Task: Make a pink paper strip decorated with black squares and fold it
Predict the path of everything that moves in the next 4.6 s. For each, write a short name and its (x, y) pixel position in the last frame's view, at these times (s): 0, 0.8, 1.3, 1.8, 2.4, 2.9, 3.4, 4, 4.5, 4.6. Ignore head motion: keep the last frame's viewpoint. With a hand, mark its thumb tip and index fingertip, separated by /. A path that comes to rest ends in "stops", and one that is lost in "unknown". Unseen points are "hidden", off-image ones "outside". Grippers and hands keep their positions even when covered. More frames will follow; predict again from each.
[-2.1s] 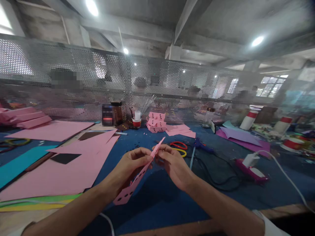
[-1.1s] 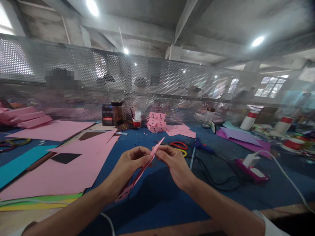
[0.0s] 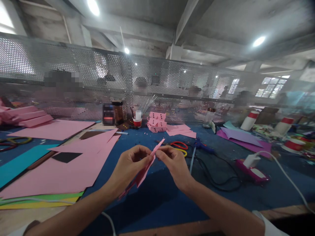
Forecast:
pink paper strip with black squares: (147, 167) (148, 168) (148, 168) (145, 168) (145, 164) (143, 162) (145, 160) (146, 155) stops
left hand: (154, 157)/(152, 157) (156, 157)/(153, 158) (155, 156)/(152, 157) (148, 149)/(146, 151) (147, 148)/(144, 148) (144, 147)/(141, 147) (144, 146)/(142, 146) (143, 145)/(141, 146) (146, 146)/(145, 148) (146, 146)/(145, 147)
right hand: (158, 151)/(155, 152) (159, 153)/(157, 155) (159, 155)/(156, 155) (154, 161)/(149, 159) (153, 169)/(147, 164) (150, 163)/(148, 166) (153, 161)/(153, 165) (157, 160)/(157, 163) (161, 158)/(158, 160) (160, 158)/(158, 160)

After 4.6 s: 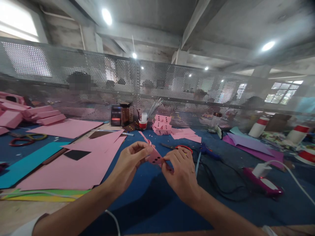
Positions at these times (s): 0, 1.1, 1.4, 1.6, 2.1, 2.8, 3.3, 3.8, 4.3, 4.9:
pink paper strip with black squares: (155, 156) (154, 156) (154, 156) (154, 156) (154, 158) (152, 163) (154, 175) (154, 174) (149, 171) (146, 168)
blue hot glue gun: (208, 151) (208, 151) (208, 151) (208, 151) (208, 151) (208, 151) (208, 151) (208, 151) (207, 150) (204, 135)
left hand: (153, 148)/(152, 149) (152, 147)/(150, 150) (151, 148)/(150, 151) (151, 147)/(150, 150) (151, 148)/(149, 148) (153, 149)/(154, 150) (160, 160)/(161, 163) (159, 159)/(159, 161) (157, 155)/(155, 154) (154, 151)/(151, 152)
right hand: (166, 161)/(164, 162) (166, 161)/(165, 165) (166, 161)/(165, 166) (165, 162)/(165, 166) (164, 162)/(164, 166) (160, 165)/(160, 169) (165, 156)/(161, 157) (168, 153)/(165, 153) (214, 155)/(212, 151) (201, 138)/(202, 137)

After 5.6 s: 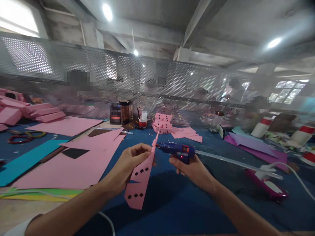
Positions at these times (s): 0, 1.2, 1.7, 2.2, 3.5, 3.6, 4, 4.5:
blue hot glue gun: (179, 151) (181, 149) (181, 151) (181, 151) (179, 152) (179, 152) (178, 157) (177, 158)
left hand: (153, 151)/(153, 153) (152, 148)/(153, 144) (152, 149)/(153, 145) (152, 150)/(153, 147) (153, 150)/(153, 148) stops

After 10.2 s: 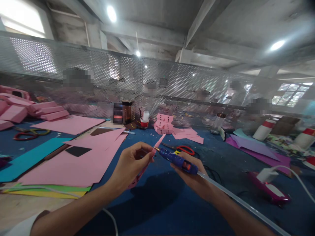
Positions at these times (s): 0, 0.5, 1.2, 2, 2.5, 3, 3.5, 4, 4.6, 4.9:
blue hot glue gun: (178, 161) (182, 160) (179, 159) (185, 159) (184, 159) (184, 160) (185, 159) (183, 161) stops
left hand: (157, 151)/(155, 153) (157, 152)/(153, 153) (156, 151)/(154, 152) (151, 154)/(156, 155) (153, 155)/(155, 156) (152, 152)/(157, 152) (152, 152)/(155, 154) (155, 154)/(155, 154) (155, 151)/(155, 152) (155, 151)/(155, 153)

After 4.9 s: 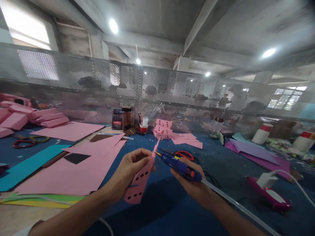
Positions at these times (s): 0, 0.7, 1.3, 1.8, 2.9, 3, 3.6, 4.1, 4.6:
right hand: (174, 171)/(176, 174) (173, 171)/(175, 172) (174, 170)/(177, 172) (174, 166)/(175, 167) (172, 170)/(174, 172) (172, 170)/(174, 172) (173, 170)/(176, 173) (172, 171)/(174, 174) (174, 168)/(177, 171)

